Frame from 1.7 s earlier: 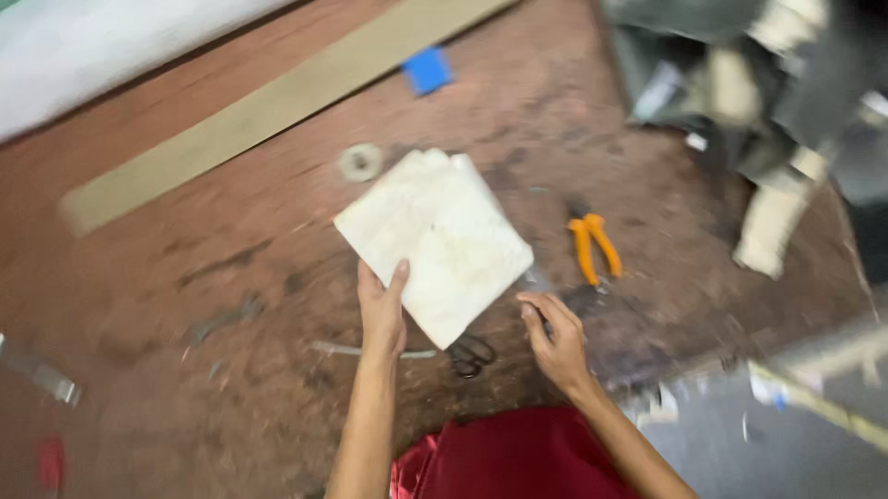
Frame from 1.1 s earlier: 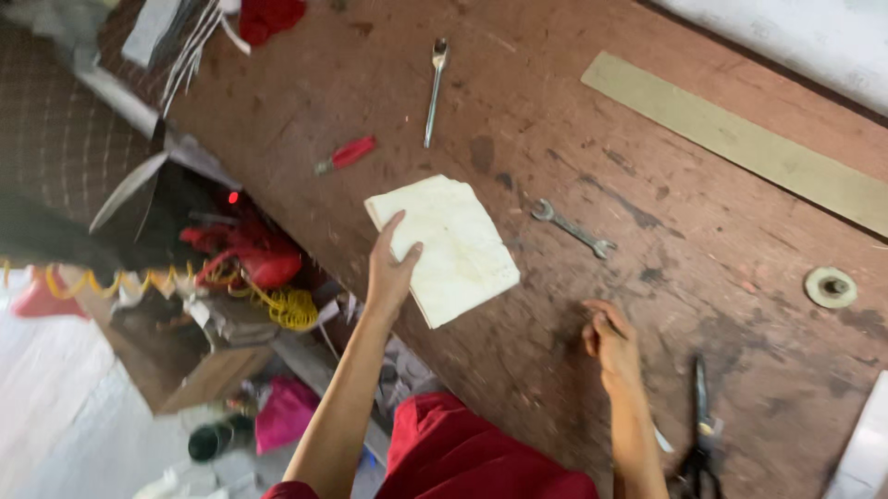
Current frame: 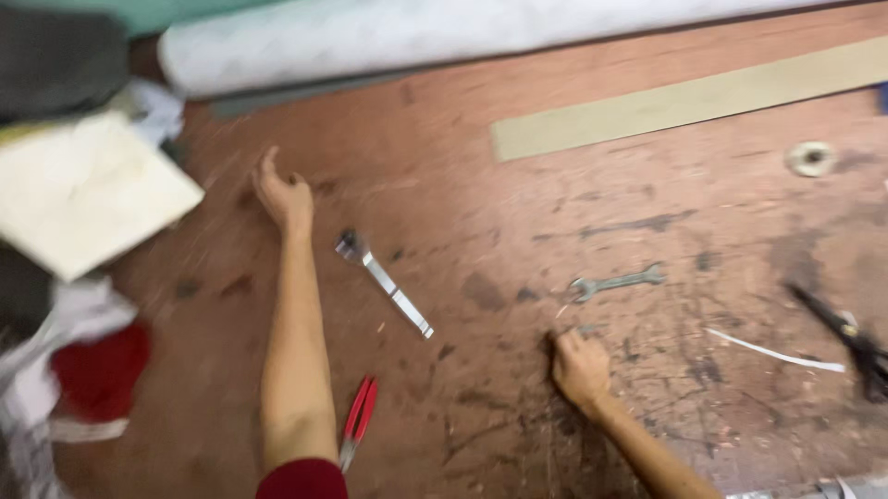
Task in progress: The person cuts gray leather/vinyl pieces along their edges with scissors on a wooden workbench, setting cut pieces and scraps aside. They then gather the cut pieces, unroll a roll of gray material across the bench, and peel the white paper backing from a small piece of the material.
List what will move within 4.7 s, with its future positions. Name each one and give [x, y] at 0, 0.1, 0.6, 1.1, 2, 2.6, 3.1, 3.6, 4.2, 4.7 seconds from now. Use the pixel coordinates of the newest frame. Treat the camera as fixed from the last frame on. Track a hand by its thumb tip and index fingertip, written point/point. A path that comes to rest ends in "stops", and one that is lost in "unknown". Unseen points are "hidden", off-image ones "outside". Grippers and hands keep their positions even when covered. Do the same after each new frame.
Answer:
roll of gray vinyl with white backing: [444, 30] [444, 30] [537, 2] [535, 85] [538, 114] [534, 131] [511, 106] [509, 122] [509, 122] [612, 106]
left hand: [292, 164]/[267, 132] [344, 121]/[325, 84] [497, 17]/outside [490, 108]/[461, 59] [521, 174]/[523, 156] [480, 107]/[477, 41] [470, 69]/[456, 6] [505, 149]/[493, 117] [592, 319]/[592, 297] [741, 266]/[739, 242]
right hand: [560, 351]/[557, 339] [557, 353]/[553, 339] [542, 355]/[540, 339] [541, 363]/[540, 345] [541, 369]/[540, 349] [544, 370]/[544, 351] [541, 373]/[540, 353] [548, 362]/[545, 345] [634, 334]/[622, 333] [806, 186]/[804, 206]

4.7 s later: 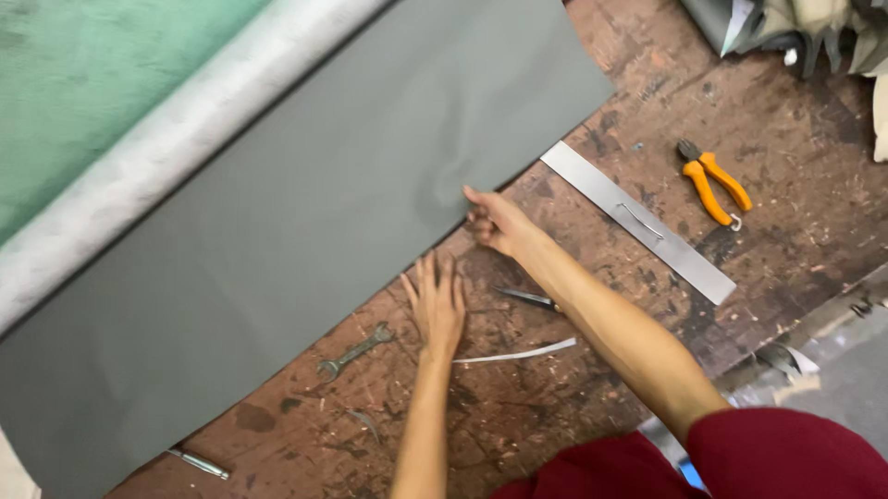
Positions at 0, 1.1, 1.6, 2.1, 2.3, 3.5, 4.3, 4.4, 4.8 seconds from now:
stack of cream sheets: [11, 474] [11, 474] [11, 474] [11, 474] [11, 474] [11, 474] outside outside outside
roll of gray vinyl with white backing: [284, 201] [219, 214] [157, 344] stops
long tan straightedge: hidden [386, 251] [423, 468] outside outside outside outside stops
blue block: [489, 77] [489, 77] [522, 136] [558, 198] [466, 373] [358, 448] stops
left hand: [458, 280]/[449, 259] [400, 291]/[364, 249] outside/[384, 492] outside outside outside outside outside outside
right hand: [466, 190]/[476, 206] [457, 55]/[469, 62] unknown

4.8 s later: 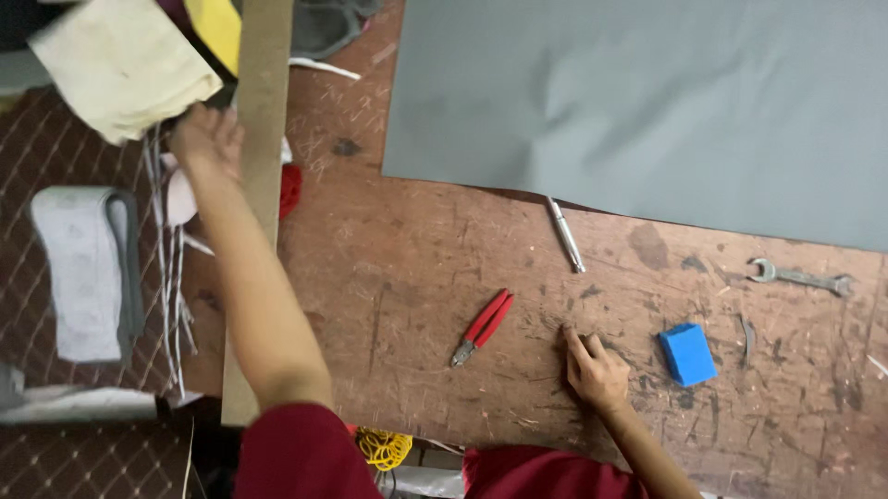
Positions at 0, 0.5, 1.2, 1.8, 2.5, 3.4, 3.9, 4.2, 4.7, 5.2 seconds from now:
blue block: [687, 355] [687, 355] [687, 360] [691, 352] [796, 436] outside outside outside outside outside
chrome ratchet handle: [565, 233] [565, 233] [476, 226] [281, 210] [287, 236] stops
open-end wrench: [801, 277] [801, 277] [801, 277] [801, 277] [801, 277] [820, 294] [820, 295] [804, 301] [841, 337] outside
thin white strip: [878, 365] [878, 365] [878, 365] [878, 365] [878, 365] [878, 365] [878, 365] [878, 365] [878, 365] outside
left hand: [195, 92]/[195, 90] [519, 294]/[522, 273] [454, 214]/[452, 198] [288, 230]/[266, 229] [610, 372]/[616, 353] [780, 305]/[774, 282] [774, 303]/[764, 282] [762, 301]/[739, 292] [793, 332]/[766, 321] outside/[877, 339]
right hand: [572, 352]/[567, 324] [624, 358]/[654, 339] [672, 376]/[714, 358] [670, 363]/[716, 357] [775, 444]/[841, 452] outside outside outside outside outside

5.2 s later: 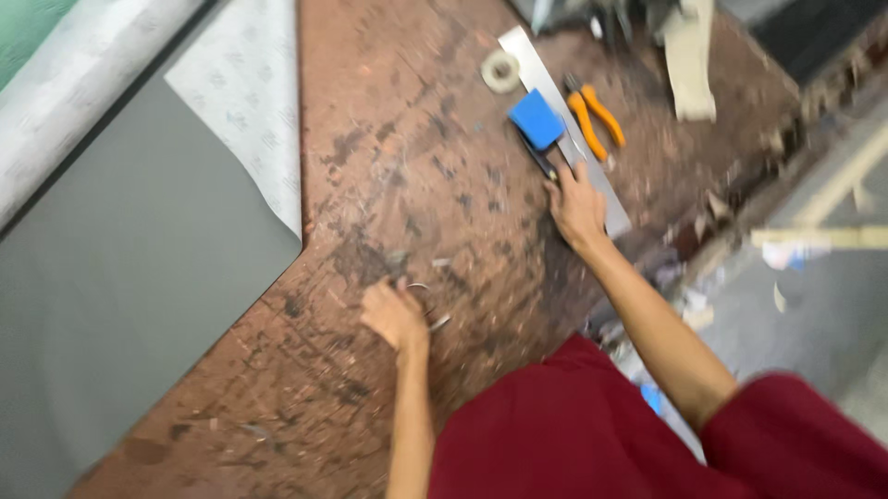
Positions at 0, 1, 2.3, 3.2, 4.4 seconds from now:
roll of gray vinyl with white backing: [118, 236] [118, 236] [182, 258] [239, 348] [289, 350]
open-end wrench: [394, 277] [546, 146] stops
black tailor scissors: [552, 169] [602, 139] stops
left hand: [403, 280]/[387, 283] [415, 380]/[386, 374] outside outside [322, 362]/[303, 347]
right hand: [546, 187]/[556, 174] [462, 225]/[459, 218] [317, 194]/[340, 186] [429, 273]/[431, 277] [539, 278]/[541, 278]

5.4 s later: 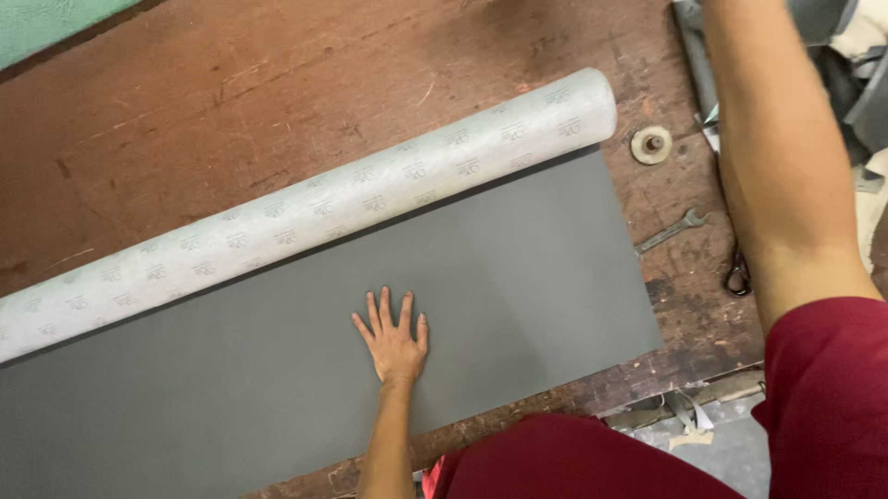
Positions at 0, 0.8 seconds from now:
left hand: [421, 318]/[407, 294] [456, 378]/[453, 350]
right hand: [602, 3]/outside [549, 287]/[542, 315]

